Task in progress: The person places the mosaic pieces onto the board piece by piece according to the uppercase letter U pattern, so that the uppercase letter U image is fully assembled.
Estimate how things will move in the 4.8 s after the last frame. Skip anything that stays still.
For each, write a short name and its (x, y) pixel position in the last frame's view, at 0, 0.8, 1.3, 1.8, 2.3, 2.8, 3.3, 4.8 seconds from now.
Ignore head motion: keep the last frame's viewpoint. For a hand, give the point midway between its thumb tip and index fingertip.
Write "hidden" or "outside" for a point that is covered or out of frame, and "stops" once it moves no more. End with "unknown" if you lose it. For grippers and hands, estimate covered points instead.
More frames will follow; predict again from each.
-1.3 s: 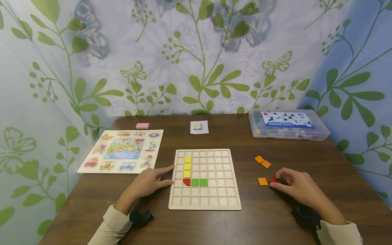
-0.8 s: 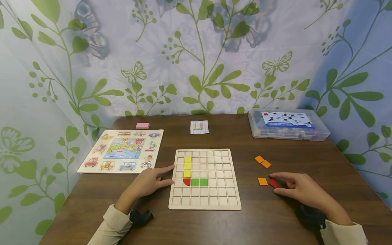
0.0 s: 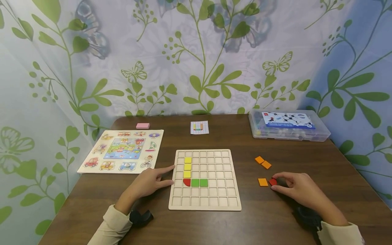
red quarter-circle tile: (273, 182) (267, 179) (253, 184) (251, 185) (247, 184) (238, 186) (241, 185) (235, 186)
right hand: (275, 184) (269, 181) (256, 187) (253, 189) (248, 188) (243, 188) (246, 186) (237, 189)

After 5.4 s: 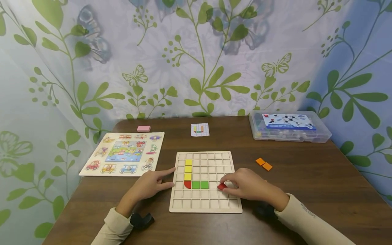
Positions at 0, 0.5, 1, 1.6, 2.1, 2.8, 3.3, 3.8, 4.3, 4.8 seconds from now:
red quarter-circle tile: (222, 186) (213, 188) (213, 185) stops
right hand: (224, 189) (216, 190) (217, 185) (219, 182) (217, 184) (224, 182) (256, 174) (269, 181) (271, 185) (270, 186)

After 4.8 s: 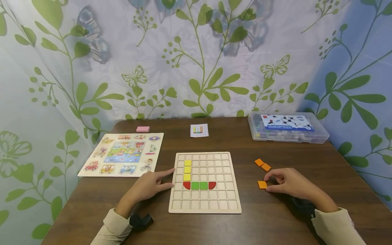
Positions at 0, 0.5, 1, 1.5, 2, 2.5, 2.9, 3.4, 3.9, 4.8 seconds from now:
orange square tile: (262, 184) (257, 183) (254, 181) (248, 178) (245, 176) (239, 175) (236, 172) (223, 169) (216, 174) (212, 177)
right hand: (269, 187) (263, 186) (259, 183) (254, 181) (250, 179) (245, 178) (241, 175) (228, 172) (221, 176) (217, 180)

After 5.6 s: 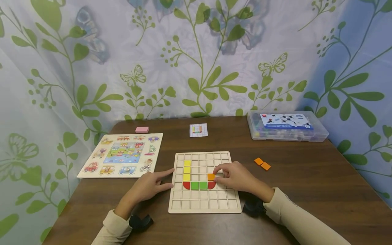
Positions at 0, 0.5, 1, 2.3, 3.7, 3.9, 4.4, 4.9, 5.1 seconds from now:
orange square tile: (265, 166) (265, 166) (265, 166) (265, 166) (266, 166) (266, 166) (266, 165) (260, 166) (257, 167)
right hand: (216, 179) (219, 178) (234, 172) (269, 167) (269, 168) unknown

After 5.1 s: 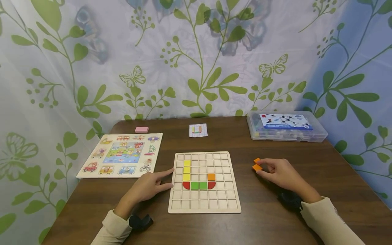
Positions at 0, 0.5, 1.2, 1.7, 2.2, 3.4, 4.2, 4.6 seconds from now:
orange square tile: (257, 167) (251, 170) (244, 171) (240, 168) (235, 167) (214, 166) (210, 169) (210, 169)
right hand: (260, 169) (253, 173) (246, 173) (242, 171) (236, 169) (216, 168) (211, 171) (212, 171)

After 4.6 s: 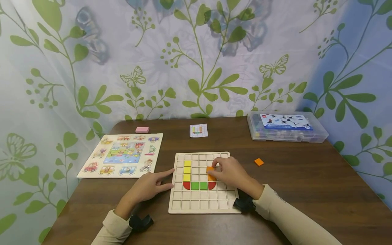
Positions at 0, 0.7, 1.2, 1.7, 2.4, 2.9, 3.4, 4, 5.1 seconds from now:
right hand: (212, 172) (213, 171) (214, 170) (222, 168) (244, 164) (259, 162) (261, 162) (261, 162) (255, 164)

